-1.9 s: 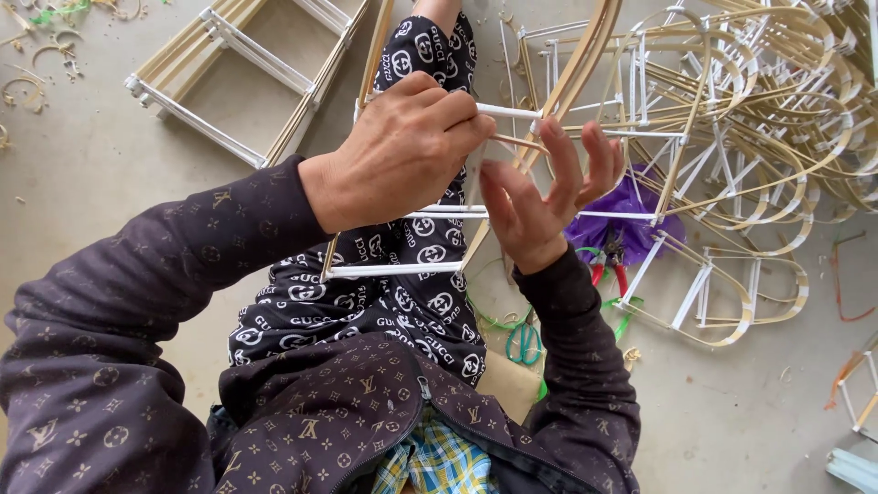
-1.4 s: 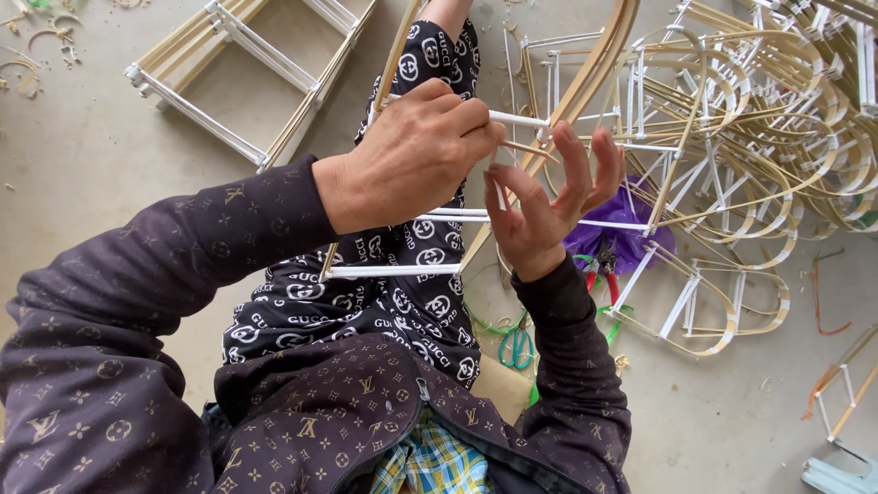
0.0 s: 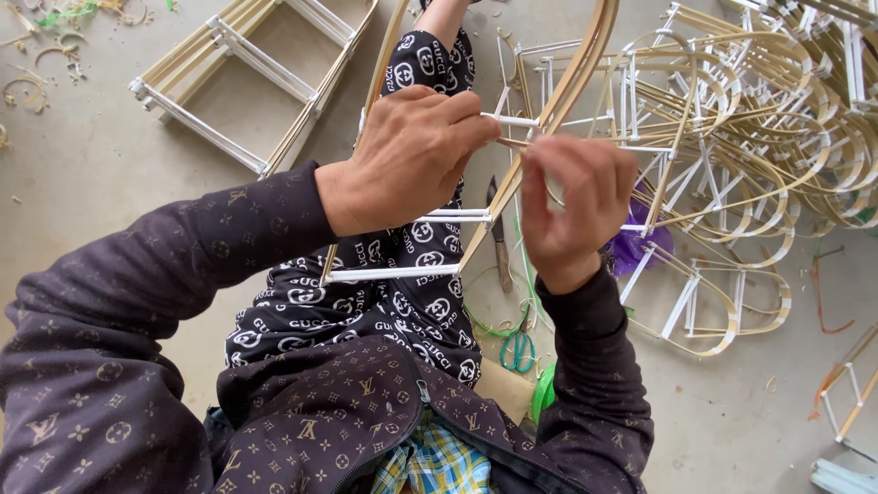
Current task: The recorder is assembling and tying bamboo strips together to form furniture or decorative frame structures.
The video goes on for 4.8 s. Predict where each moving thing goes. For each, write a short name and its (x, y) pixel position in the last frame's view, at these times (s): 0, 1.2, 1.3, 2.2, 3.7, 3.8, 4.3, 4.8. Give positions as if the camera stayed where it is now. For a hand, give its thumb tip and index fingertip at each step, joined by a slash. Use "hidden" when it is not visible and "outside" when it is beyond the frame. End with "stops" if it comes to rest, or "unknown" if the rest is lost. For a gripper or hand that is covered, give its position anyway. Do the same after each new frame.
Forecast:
thin white binding strip: (521, 226) (490, 146) (489, 151) (506, 137) (501, 150) (512, 174) (558, 173) (499, 153)
right hand: (531, 145)/(541, 142) (485, 154)/(501, 164) (498, 161)/(510, 172) (498, 121)/(513, 125) (501, 152)/(496, 153) (497, 148)/(499, 153) (535, 160)/(550, 153) (501, 165)/(510, 154)

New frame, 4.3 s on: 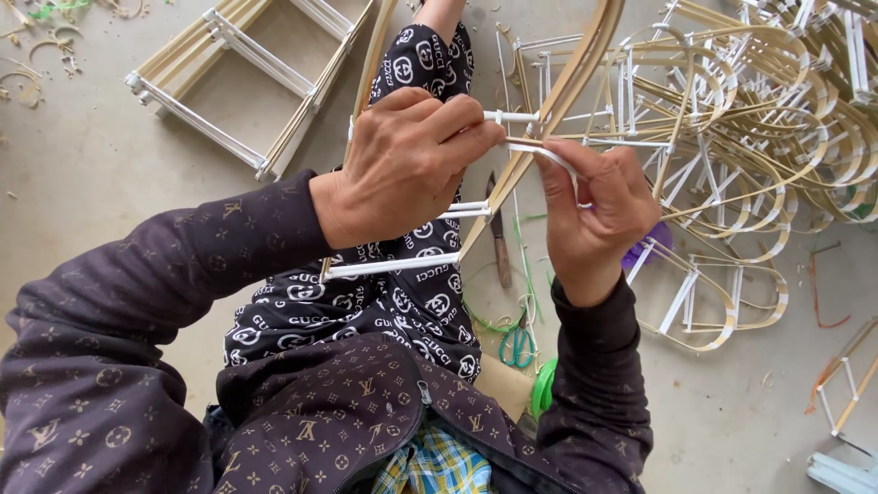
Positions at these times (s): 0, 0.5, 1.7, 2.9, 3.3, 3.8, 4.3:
thin white binding strip: (562, 167) (502, 147) (503, 135) (571, 89) (578, 93) (537, 157) (531, 181)
left hand: (473, 147)/(499, 131) (471, 147)/(495, 130) (473, 164)/(495, 150) (466, 131)/(490, 121) (470, 139)/(489, 122) (464, 131)/(487, 116) (463, 142)/(496, 122)
right hand: (539, 154)/(554, 147) (504, 159)/(513, 148) (515, 130)/(522, 127) (477, 208)/(472, 187) (480, 138)/(491, 122) (472, 147)/(469, 149) (495, 216)/(484, 227)

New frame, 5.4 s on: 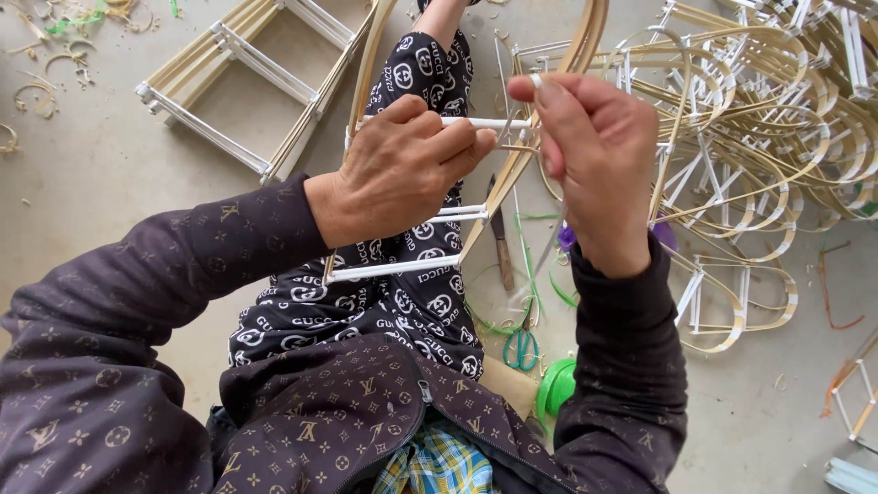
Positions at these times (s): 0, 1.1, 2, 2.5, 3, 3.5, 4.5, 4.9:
curved bamboo frame with white crossbars: (446, 126) (415, 92) (449, 120) (441, 120) (431, 112) (434, 115) (427, 110) (426, 108)
thin white binding strip: (535, 89) (517, 71) (542, 142) (546, 141) (557, 284) (503, 224) (539, 180) (495, 166)
left hand: (461, 152)/(487, 132) (457, 104)/(469, 108) (492, 173)/(496, 156) (474, 166)/(502, 147) (496, 156)/(491, 131) (476, 154)/(491, 132) (484, 145)/(493, 133) (471, 142)/(492, 125)
right hand: (553, 84)/(523, 85) (460, 138)/(478, 100) (531, 133)/(537, 137) (521, 123)/(523, 127) (488, 156)/(501, 129) (515, 175)/(524, 172) (561, 184)/(569, 173) (493, 178)/(487, 172)

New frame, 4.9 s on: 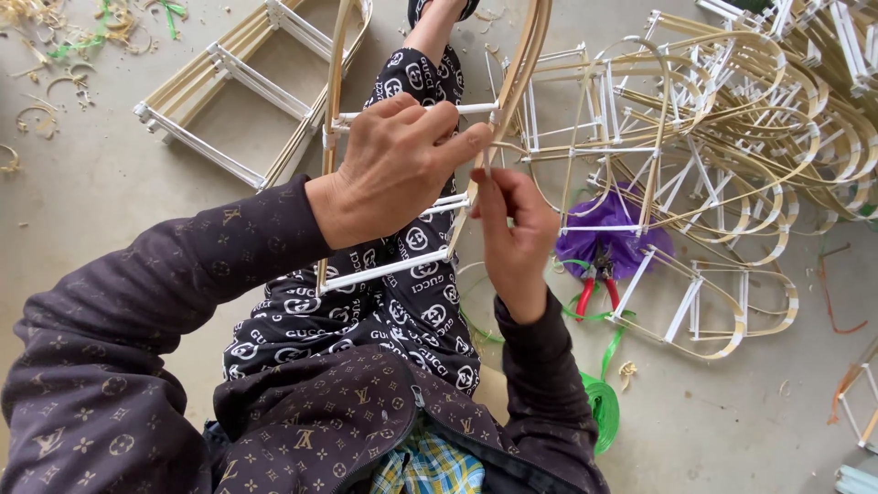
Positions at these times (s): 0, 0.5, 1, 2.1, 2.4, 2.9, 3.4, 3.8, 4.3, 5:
thin white binding strip: (487, 172) (512, 141) (469, 231) (516, 159) (484, 170) (516, 152) (491, 189) (494, 171) (520, 138) (483, 232)
left hand: (462, 148)/(482, 131) (474, 163)/(482, 146) (482, 145)/(485, 138) (476, 147)/(481, 144) (476, 151)/(487, 140) (478, 168)/(493, 158) (478, 155)/(489, 151) (464, 147)/(492, 136) (486, 179)/(481, 167) (476, 166)/(494, 144)
right hand: (485, 183)/(479, 177) (507, 122)/(511, 127) (501, 184)/(516, 156) (532, 162)/(540, 158) (478, 175)/(474, 163) (520, 135)/(536, 137) (492, 180)/(517, 156) (488, 193)/(479, 194) (555, 102)/(543, 118) (483, 189)/(503, 149)

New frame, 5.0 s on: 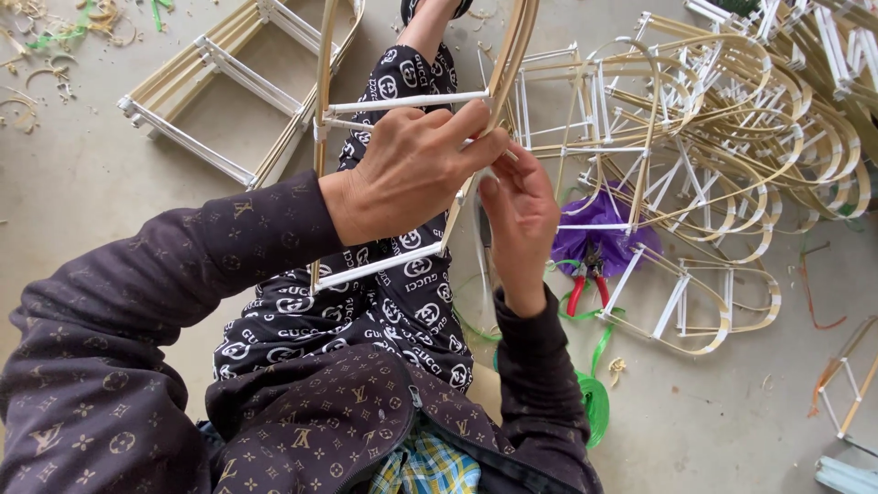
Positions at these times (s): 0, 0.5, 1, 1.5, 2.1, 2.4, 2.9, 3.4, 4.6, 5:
curved bamboo frame with white crossbars: (409, 107) (402, 104) (395, 99) (405, 107) (405, 231) (409, 318) (396, 336) stops
thin white binding strip: (480, 226) (517, 175) (493, 207) (466, 250) (468, 264) (469, 269) (470, 277) (469, 282) (465, 275) (474, 266)
left hand: (474, 159)/(492, 138) (473, 144)/(486, 119) (459, 134)/(470, 115) (514, 55)/(510, 40) unknown
right hand: (481, 183)/(500, 143) (496, 151)/(530, 146) (499, 131)/(504, 126) (495, 132)/(498, 131) (478, 183)/(473, 184) (404, 276)/(397, 271) (386, 304)/(382, 294) (383, 309)/(379, 300) (374, 318)/(371, 309) (367, 303)/(368, 292)

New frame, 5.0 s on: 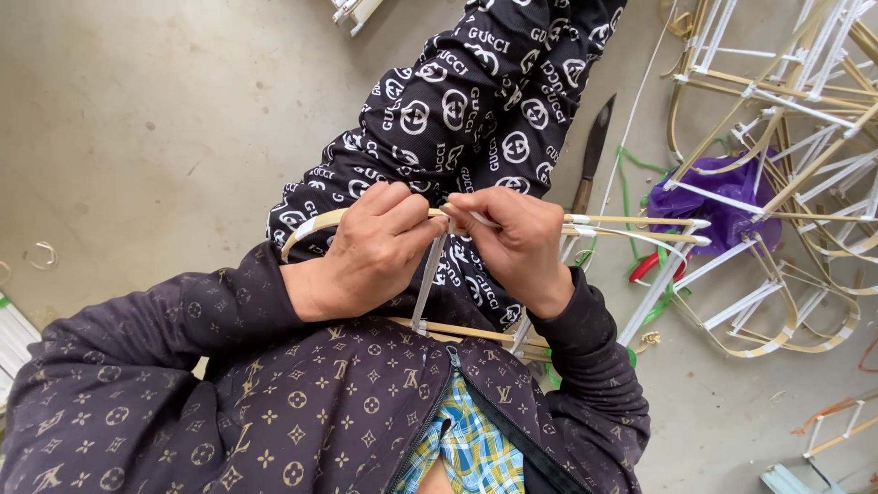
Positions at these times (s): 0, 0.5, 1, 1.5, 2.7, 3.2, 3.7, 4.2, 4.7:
curved bamboo frame with white crossbars: (473, 274) (483, 275) (495, 269) (496, 269) (489, 273) (487, 272) (485, 268) (493, 272) (495, 269)
thin white binding strip: (617, 235) (643, 238) (558, 197) (600, 255) (665, 225) (524, 153) (534, 165) (539, 205) (535, 234)
left hand: (435, 235)/(442, 226) (433, 239)/(456, 214) (433, 239)/(457, 221) (428, 245)/(457, 224) (441, 244)/(467, 228) (433, 241)/(465, 223) (428, 238)/(459, 222) (440, 234)/(468, 222) (437, 239)/(466, 221)
right hand: (450, 214)/(458, 202) (463, 194)/(470, 190) (472, 260)/(470, 232) (451, 245)/(454, 240) (492, 186)/(476, 204) (489, 248)/(508, 229) (477, 261)/(490, 244) (467, 248)/(472, 222) (462, 237)/(459, 247)

